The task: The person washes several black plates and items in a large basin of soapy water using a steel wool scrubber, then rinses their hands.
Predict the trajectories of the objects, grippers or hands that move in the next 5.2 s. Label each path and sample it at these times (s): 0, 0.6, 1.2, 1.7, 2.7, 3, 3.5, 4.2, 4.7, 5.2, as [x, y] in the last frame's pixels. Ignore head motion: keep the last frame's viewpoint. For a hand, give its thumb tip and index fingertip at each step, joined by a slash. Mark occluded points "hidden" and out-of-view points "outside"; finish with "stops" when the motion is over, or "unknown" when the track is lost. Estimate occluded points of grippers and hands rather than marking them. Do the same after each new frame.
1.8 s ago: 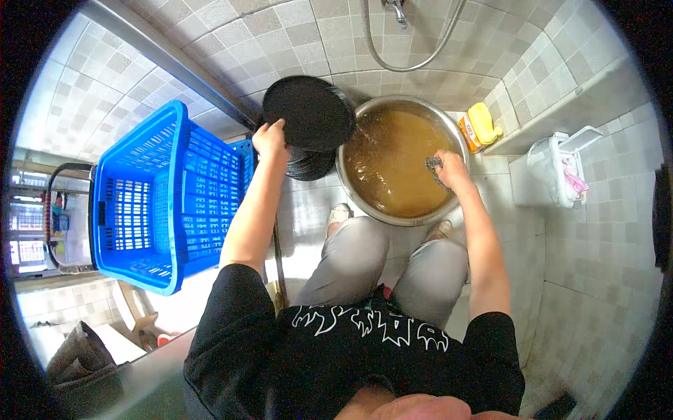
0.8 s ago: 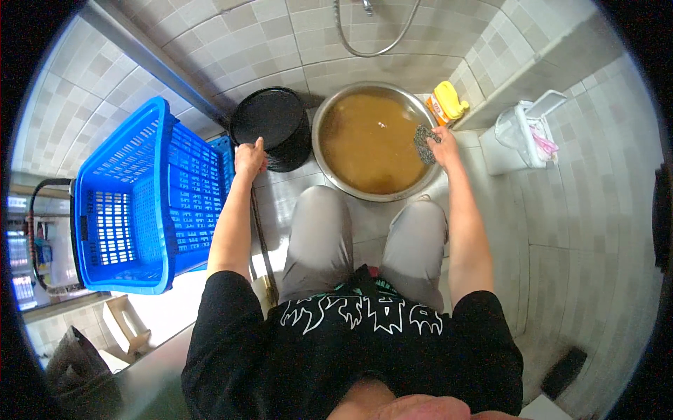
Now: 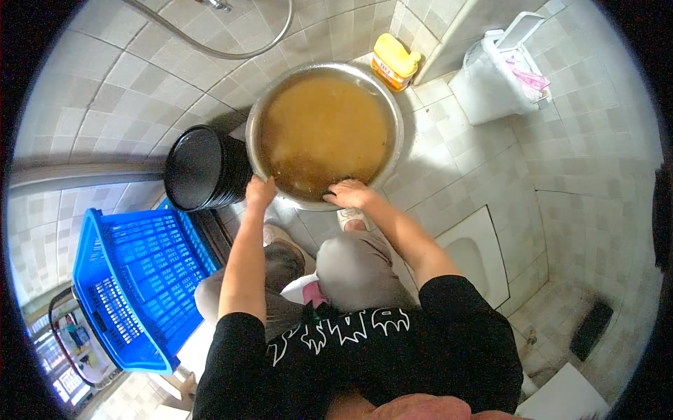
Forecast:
steel wool scrubber: [342, 183] [384, 146] [419, 166] [333, 191] [367, 97] [380, 93] [401, 86] [408, 184] [301, 145] [351, 84]
large steel basin: [325, 135] [325, 136] [360, 141] [359, 140] [354, 141] [359, 140] [362, 140] [355, 141] stops
left hand: [267, 175]/[255, 178] [272, 181]/[263, 179] [319, 196]/[320, 203] [301, 175]/[282, 166] [301, 173]/[280, 162] stops
right hand: [324, 196]/[331, 192] [374, 182]/[381, 172] [412, 184]/[410, 181] [334, 196]/[332, 193] [363, 111]/[366, 105] [390, 134]/[392, 133] [404, 105]/[402, 103] [397, 205]/[401, 204] [306, 152]/[308, 145] [352, 89]/[351, 85]

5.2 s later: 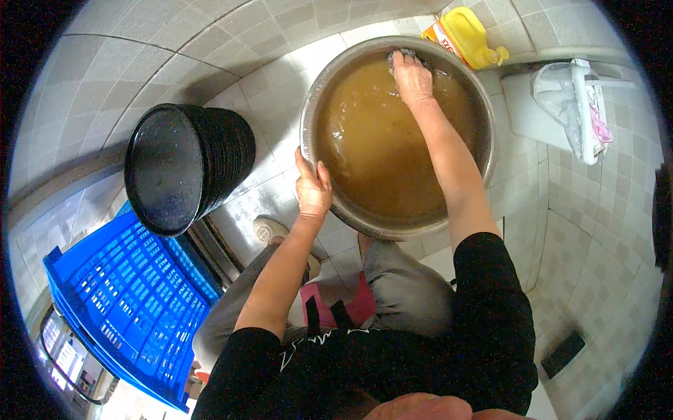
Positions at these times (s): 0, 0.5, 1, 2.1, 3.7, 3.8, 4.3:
steel wool scrubber: [401, 59] [448, 77] [458, 169] hidden [332, 57] [367, 34] [483, 114]
left hand: [320, 165]/[296, 149] [320, 165]/[298, 149] [320, 163]/[297, 150] [322, 164]/[300, 150] [311, 150]/[290, 136] [314, 152]/[292, 138] [316, 157]/[293, 142]
right hand: [399, 65]/[400, 59] [447, 91]/[444, 87] [453, 180]/[453, 179] [407, 126]/[409, 126] [320, 77]/[329, 73] [371, 50]/[372, 45] [475, 122]/[476, 117]

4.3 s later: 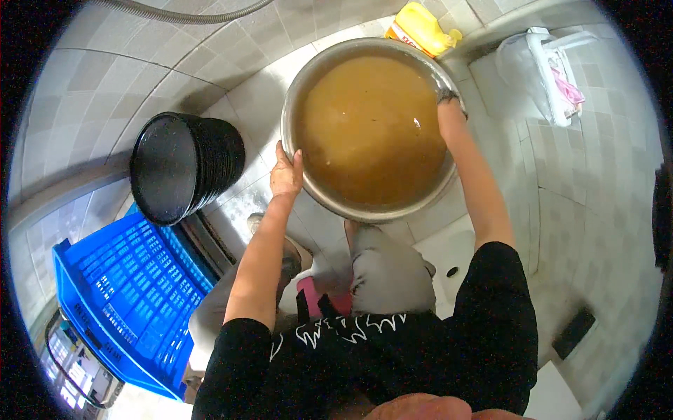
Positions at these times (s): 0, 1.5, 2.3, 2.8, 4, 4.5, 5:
steel wool scrubber: [447, 97] hidden [417, 131] [427, 145] [241, 89] stops
large steel basin: [373, 129] [371, 129] [371, 129] [371, 129] [375, 125] [371, 118] [393, 145]
left hand: [294, 153]/[273, 143] [301, 179]/[287, 172] [270, 160]/[261, 147] [247, 188]/[242, 175] [227, 185]/[223, 174] [200, 214]/[198, 198] [217, 218]/[212, 201]
right hand: [440, 105]/[440, 100] [344, 153]/[345, 149] [432, 129]/[426, 120] [434, 159]/[438, 147] [387, 189]/[385, 185] [400, 196]/[398, 193] [429, 217]/[430, 212]

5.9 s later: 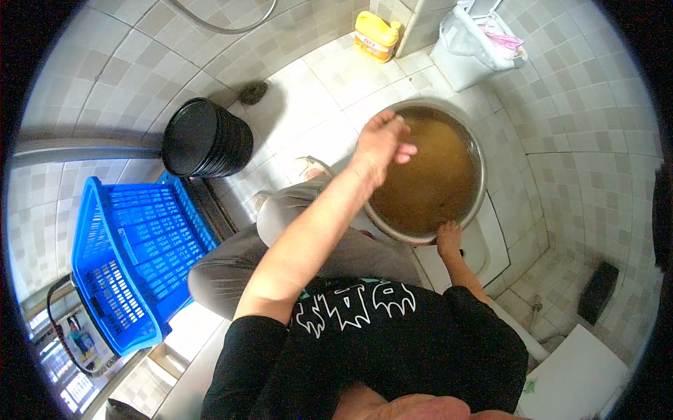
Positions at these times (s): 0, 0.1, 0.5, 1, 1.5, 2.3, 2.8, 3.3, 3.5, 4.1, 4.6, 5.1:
large steel basin: [421, 171] [422, 170] [423, 172] [427, 174] [428, 180] [440, 197] [444, 202] stops
left hand: [395, 118]/[388, 114] [401, 130]/[392, 124] [381, 121]/[366, 117] [398, 123]/[383, 116] [396, 131]/[380, 120] [414, 163]/[401, 141] [424, 177]/[413, 153] [426, 172]/[398, 156] [432, 173]/[401, 156] [427, 172]/[407, 171] [432, 178]/[411, 176] [431, 188]/[411, 185]
right hand: [441, 234]/[441, 226] [432, 228]/[433, 219] [364, 134]/[377, 131] [366, 137]/[377, 137] [374, 137]/[384, 137] [399, 151]/[409, 148] [403, 154]/[417, 156] [398, 159]/[414, 158] [402, 159]/[418, 157] [405, 157]/[414, 155] [411, 160]/[418, 157] [409, 169]/[415, 165]

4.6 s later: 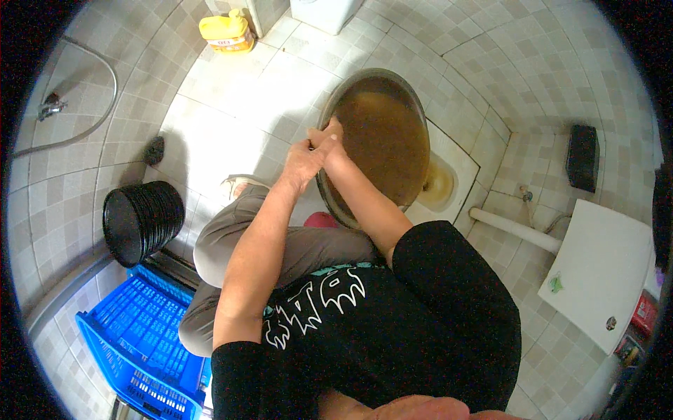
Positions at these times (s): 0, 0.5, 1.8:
large steel basin: [373, 148] [376, 150] [392, 153]
left hand: [334, 138]/[320, 145] [339, 147]/[323, 154] [343, 150]/[335, 154]
right hand: [311, 130]/[318, 122] [316, 138]/[321, 131] [357, 139]/[359, 124]

